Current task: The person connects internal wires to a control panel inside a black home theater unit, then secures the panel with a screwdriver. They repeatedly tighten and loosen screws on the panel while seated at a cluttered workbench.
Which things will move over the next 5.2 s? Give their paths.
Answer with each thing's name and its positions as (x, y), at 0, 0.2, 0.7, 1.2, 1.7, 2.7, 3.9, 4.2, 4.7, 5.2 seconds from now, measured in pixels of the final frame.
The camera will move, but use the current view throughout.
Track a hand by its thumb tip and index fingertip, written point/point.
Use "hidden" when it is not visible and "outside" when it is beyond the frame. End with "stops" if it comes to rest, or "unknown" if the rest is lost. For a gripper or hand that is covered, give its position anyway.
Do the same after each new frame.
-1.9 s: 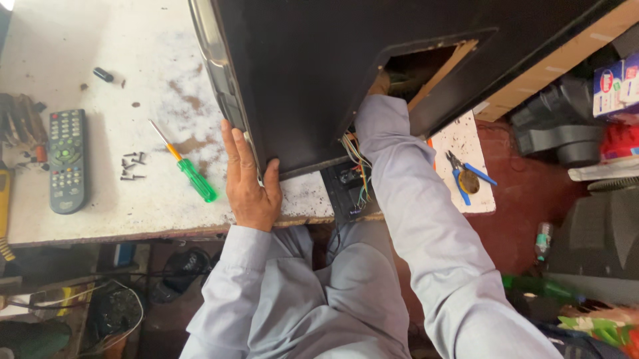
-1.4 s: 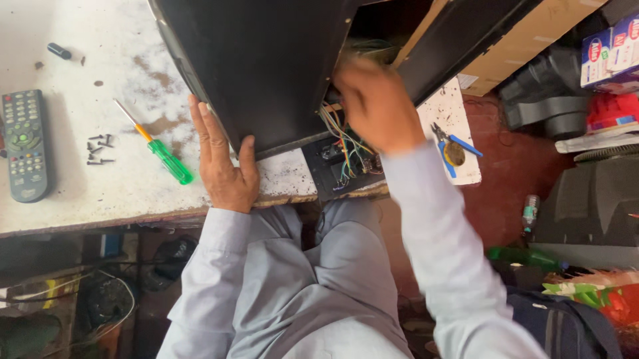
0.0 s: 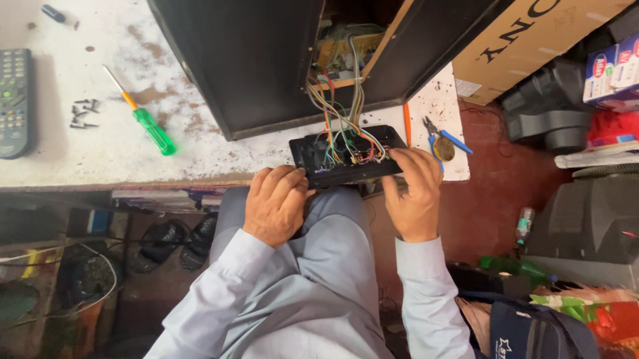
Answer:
black control panel with wires: (346, 158) (346, 156) (351, 154) (351, 153) (356, 141) (345, 145) (342, 144) stops
left hand: (310, 189)/(304, 180) (307, 184)/(302, 175) (294, 175)/(296, 165) (296, 172)/(295, 164) (303, 99)/(300, 94) (287, 163)/(286, 157) stops
right hand: (385, 176)/(392, 152) (384, 174)/(394, 155) (389, 176)/(409, 155) (395, 176)/(411, 160) (408, 146)/(423, 134) (397, 156)/(401, 143) (374, 135)/(375, 134) (376, 136)/(376, 137) (377, 146)/(377, 142) (382, 141)/(375, 136)

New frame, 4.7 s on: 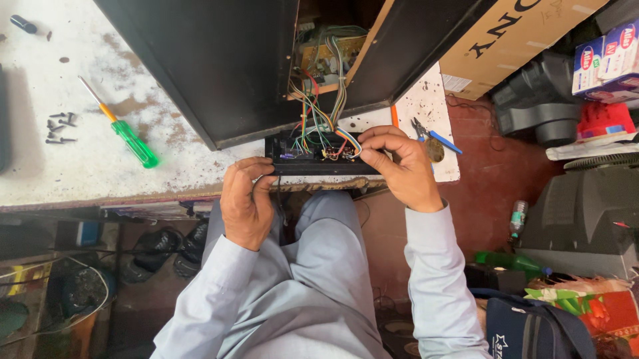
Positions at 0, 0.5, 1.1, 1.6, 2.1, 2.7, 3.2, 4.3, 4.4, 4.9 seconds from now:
right hand: (362, 156)/(362, 152) (367, 151)/(360, 145) (360, 155)/(357, 150) (364, 153)/(365, 141) (351, 164)/(350, 155) (350, 164)/(350, 156) (344, 157)/(344, 149) (389, 159)/(394, 141) (397, 175)/(392, 152) (384, 184)/(386, 160)

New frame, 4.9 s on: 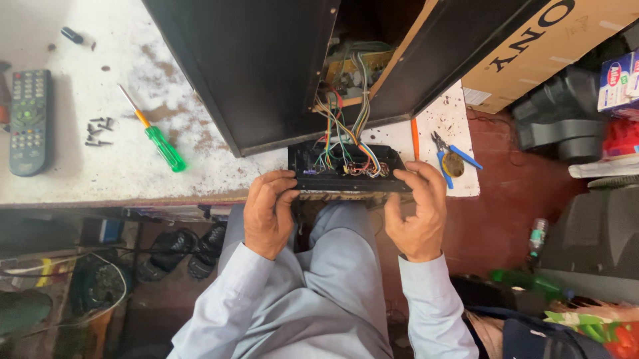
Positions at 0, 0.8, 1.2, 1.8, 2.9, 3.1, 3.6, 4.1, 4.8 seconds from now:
black control panel with wires: (346, 171) (361, 166) (357, 163) (370, 158) (406, 97) (404, 104) (375, 98) (368, 75) (349, 165)
left hand: (293, 190)/(291, 182) (314, 194)/(299, 179) (304, 181)/(301, 174) (367, 184)/(358, 166) (421, 104)/(402, 80) (416, 99)/(397, 79) (319, 80)/(309, 59) (252, 75)/(142, 13) (315, 192)/(293, 143)
right hand: (396, 196)/(399, 173) (417, 174)/(424, 158) (407, 164)/(412, 148) (386, 158)/(390, 133) (343, 174)/(445, 110) (319, 148)/(433, 94) (313, 138)/(422, 77) (298, 124)/(421, 68) (343, 187)/(386, 138)

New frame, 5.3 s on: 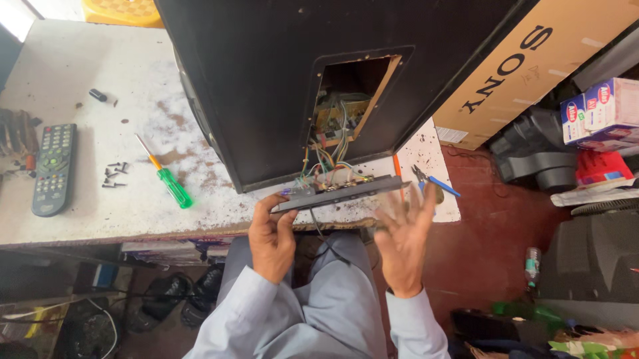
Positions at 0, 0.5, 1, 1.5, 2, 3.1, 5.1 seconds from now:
black control panel with wires: (339, 190) (378, 155) (359, 112) (358, 118) (373, 146) (352, 106) hidden
left hand: (291, 213)/(285, 198) (328, 179)/(316, 166) (312, 190)/(296, 166) (291, 197)/(278, 181) (290, 201)/(279, 185) (286, 200)/(280, 185) (335, 57)/(334, 24)
right hand: (368, 234)/(432, 181) (313, 176)/(402, 136) (298, 150)/(403, 105) (299, 148)/(405, 112) (320, 169)/(396, 126) (287, 135)/(391, 107) (206, 231)/(194, 212)

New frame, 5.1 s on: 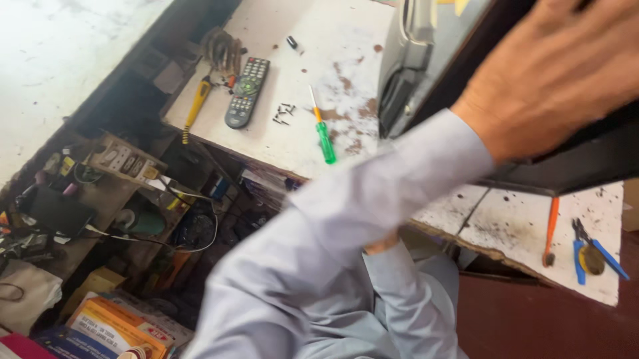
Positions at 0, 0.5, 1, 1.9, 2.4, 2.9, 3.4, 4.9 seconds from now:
small black screw: hidden hidden hidden (479, 179) (516, 174) (514, 171) (521, 166) (513, 170)
right hand: (346, 193)/(347, 173) (277, 126)/(275, 119) (301, 125)/(307, 126) (489, 184)/(496, 180) (514, 180)/(520, 175) (515, 176)/(518, 171) (522, 165)/(501, 172) (516, 169)/(508, 172)

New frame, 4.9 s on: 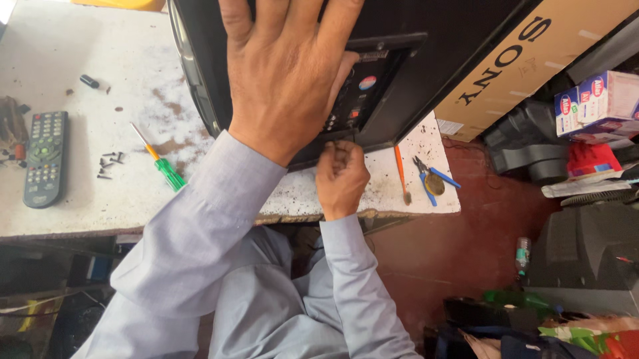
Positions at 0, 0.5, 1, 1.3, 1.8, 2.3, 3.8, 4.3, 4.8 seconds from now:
green and yellow screwdriver: (161, 163) (161, 163) (161, 163) (161, 163) (159, 164) (290, 230) (354, 200) (361, 198) (352, 199)
left hand: (332, 60)/outside (336, 67)/outside (264, 215)/(255, 196) (176, 229)/(160, 217) (179, 174)/(154, 182) (299, 269)/(287, 241) (305, 136)/(344, 141) stops
right hand: (333, 141)/(331, 145) (338, 136)/(322, 152) (329, 145)/(323, 154) (331, 140)/(327, 142) (342, 135)/(325, 146) (289, 239)/(280, 234) (352, 203)/(353, 181) (358, 197)/(363, 182) (350, 202)/(352, 201)

